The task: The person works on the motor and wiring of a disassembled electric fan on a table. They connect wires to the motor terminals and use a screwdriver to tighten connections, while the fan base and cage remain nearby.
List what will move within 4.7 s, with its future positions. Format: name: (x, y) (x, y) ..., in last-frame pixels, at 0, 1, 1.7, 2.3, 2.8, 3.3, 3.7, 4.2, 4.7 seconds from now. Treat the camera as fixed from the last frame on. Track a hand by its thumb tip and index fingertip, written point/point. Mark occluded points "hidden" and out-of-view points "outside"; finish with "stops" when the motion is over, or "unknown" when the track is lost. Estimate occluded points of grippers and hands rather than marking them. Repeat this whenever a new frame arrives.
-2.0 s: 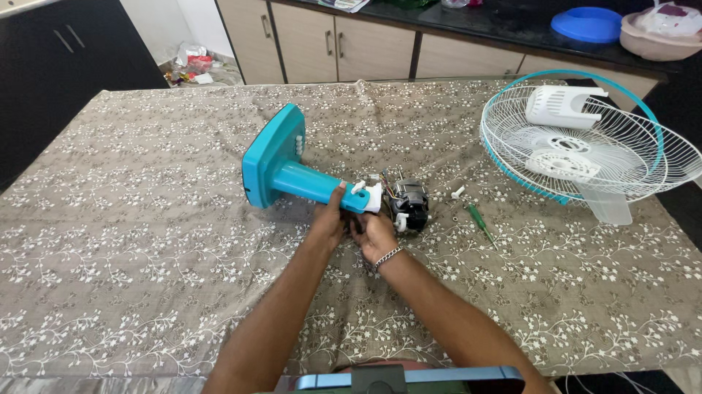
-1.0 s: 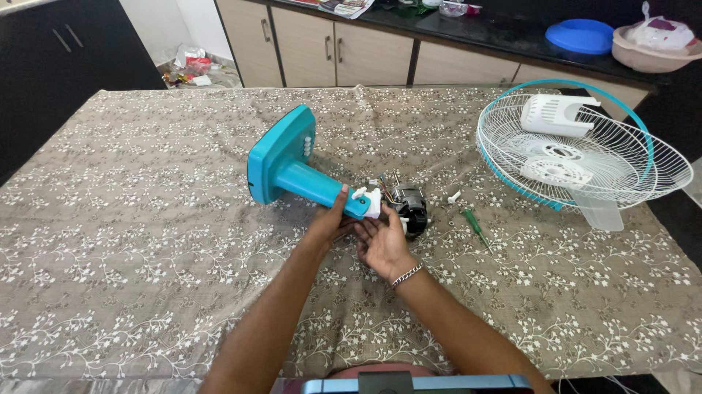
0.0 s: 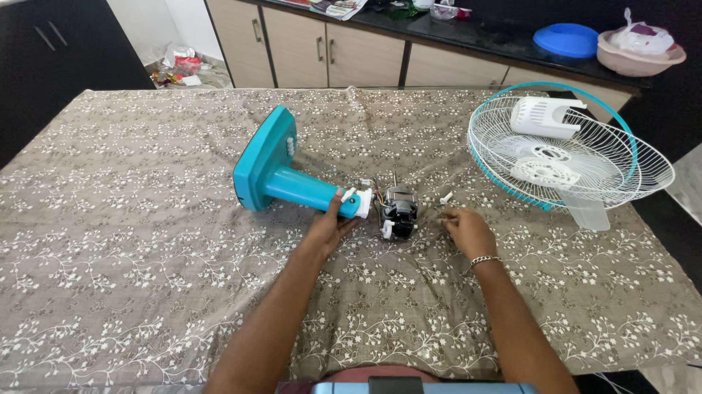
teal fan base with stand: (281, 180) (275, 195) stops
left hand: (339, 193)/(343, 200) (342, 206)/(348, 205) stops
right hand: (441, 222)/(442, 217) (423, 205)/(423, 205) (352, 200)/(351, 191) (356, 205)/(353, 199) (355, 206)/(351, 200) (357, 210)/(355, 198) (355, 211)/(363, 203) (353, 211)/(360, 201) (351, 216)/(359, 201)

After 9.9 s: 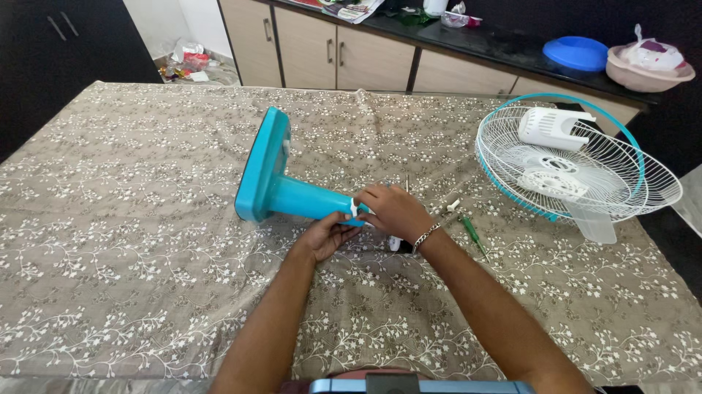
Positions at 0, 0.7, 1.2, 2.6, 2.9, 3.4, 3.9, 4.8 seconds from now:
right hand: (360, 221)/(358, 204) (355, 222)/(351, 201) (346, 217)/(359, 202) (346, 214)/(362, 218) (348, 231)/(350, 203) (349, 216)/(354, 204) (345, 211)/(364, 210) (350, 226)/(353, 203)

